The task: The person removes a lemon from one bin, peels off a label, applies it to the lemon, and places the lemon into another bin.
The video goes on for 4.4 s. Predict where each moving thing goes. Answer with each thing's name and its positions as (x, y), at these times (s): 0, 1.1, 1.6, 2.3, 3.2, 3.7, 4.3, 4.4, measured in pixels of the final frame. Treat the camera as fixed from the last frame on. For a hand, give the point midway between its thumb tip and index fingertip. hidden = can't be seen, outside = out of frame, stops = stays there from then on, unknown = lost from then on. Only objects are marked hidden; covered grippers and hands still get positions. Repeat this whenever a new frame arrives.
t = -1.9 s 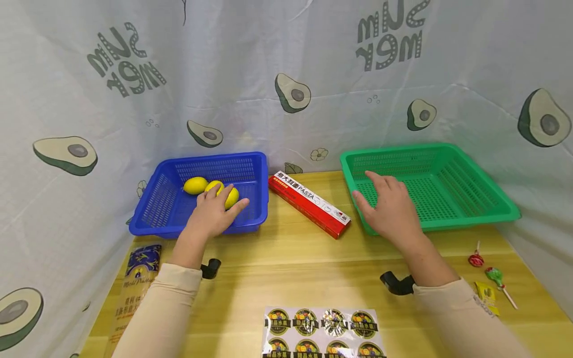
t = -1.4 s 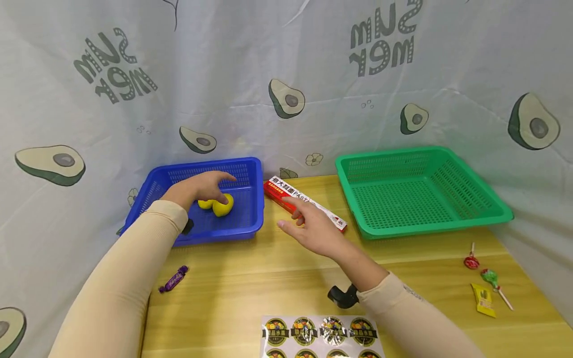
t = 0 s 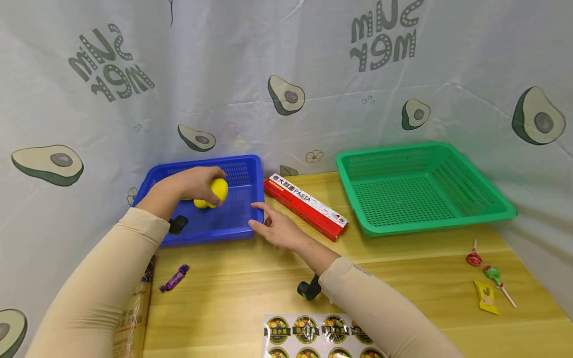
yellow lemon: (218, 191) (281, 274) (306, 262) stops
sheet of round stickers: (321, 339) (321, 339) (321, 339) (300, 335) (295, 322) stops
round black and gold sticker: (362, 331) (362, 331) (362, 331) (339, 316) (330, 304) (332, 304) (316, 294) (313, 288)
round black and gold sticker: (335, 329) (335, 329) (335, 329) (308, 318) (303, 307) stops
left hand: (233, 191) (297, 274) (325, 261) (314, 267) (319, 322) (318, 324) (323, 299) (321, 296)
right hand: (260, 214) (318, 233) (368, 318) (344, 321) (340, 302) (342, 294) (329, 291) (329, 289)

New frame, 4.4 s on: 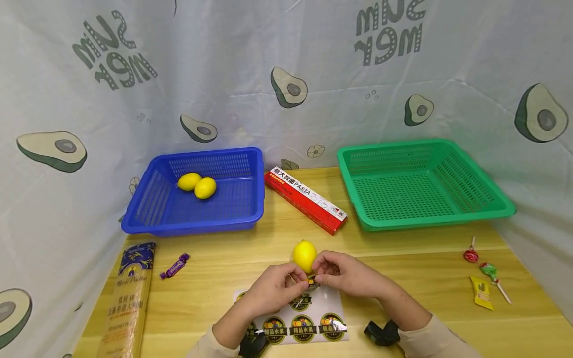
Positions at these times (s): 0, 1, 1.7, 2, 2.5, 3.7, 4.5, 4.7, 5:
round black and gold sticker: (311, 279) (305, 243) (306, 248) (305, 248) (301, 245) (300, 260) (301, 265) (306, 262) (316, 254)
left hand: (318, 288) (308, 244) (308, 248) (308, 249) (310, 242) (323, 245) (310, 241) (310, 237) (322, 245)
right hand: (326, 281) (324, 242) (323, 246) (323, 247) (320, 242) (316, 247) (314, 246) (316, 244) (327, 236)

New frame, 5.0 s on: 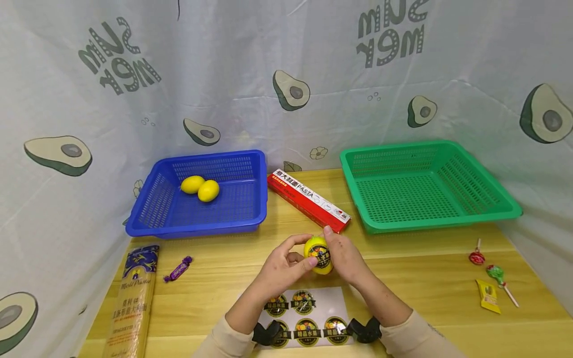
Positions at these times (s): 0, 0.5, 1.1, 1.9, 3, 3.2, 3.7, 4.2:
yellow lemon: (318, 256) (316, 247) (309, 251) (311, 249) (311, 251) (312, 252) (312, 253) (335, 225)
round black and gold sticker: (320, 257) (318, 248) (309, 255) (314, 250) (309, 253) (310, 255) (310, 255) (335, 227)
left hand: (325, 248) (321, 249) (321, 245) (319, 242) (325, 258) (326, 258) (325, 258) (353, 231)
right hand: (330, 239) (321, 245) (321, 246) (329, 241) (414, 237) (435, 227) (447, 217) (447, 218)

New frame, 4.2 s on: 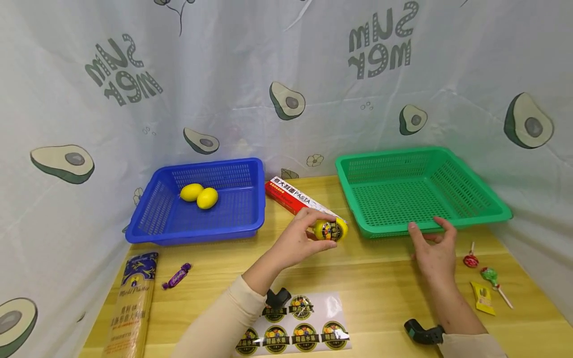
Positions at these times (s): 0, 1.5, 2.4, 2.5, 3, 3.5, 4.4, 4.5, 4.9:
yellow lemon: (330, 229) (374, 217) stops
round black and gold sticker: (331, 231) hidden (373, 213) stops
left hand: (348, 235) (396, 208) (326, 245) (313, 248) (255, 245) (224, 210) (221, 191) stops
right hand: (439, 221) (440, 222) (369, 239) (350, 243) (283, 229) (261, 212) stops

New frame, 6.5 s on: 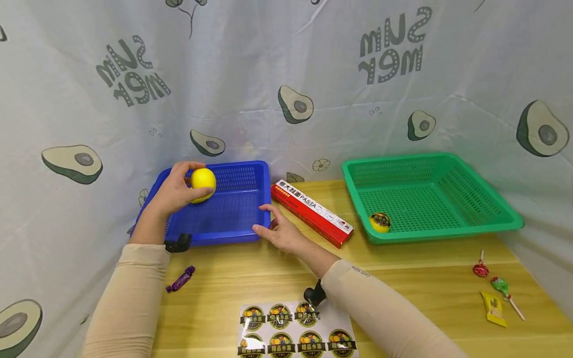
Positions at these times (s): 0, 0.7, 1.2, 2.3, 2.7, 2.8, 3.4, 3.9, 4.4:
yellow lemon: (203, 182) (235, 265) (267, 271) (304, 264) stops
left hand: (217, 179) (250, 265) (283, 271) (318, 258) (316, 257) (313, 256) (304, 308) (307, 316) (308, 316)
right hand: (266, 218) (271, 214) (316, 251) (322, 312) (322, 314) (322, 313) (324, 305) stops

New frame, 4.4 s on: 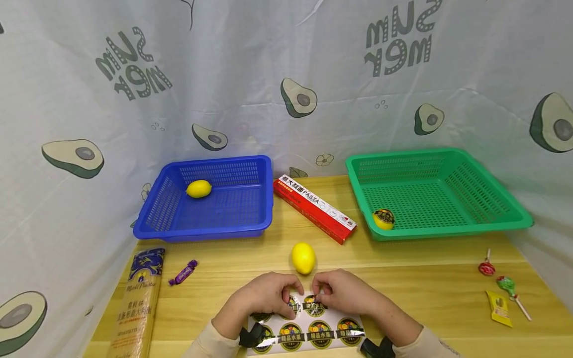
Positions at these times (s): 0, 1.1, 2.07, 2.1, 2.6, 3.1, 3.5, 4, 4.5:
round black and gold sticker: (314, 305) (313, 298) (305, 251) stops
left hand: (308, 311) (318, 302) (309, 257) (308, 255) stops
right hand: (327, 301) (330, 295) (326, 256) (326, 253) (324, 248) (322, 249) stops

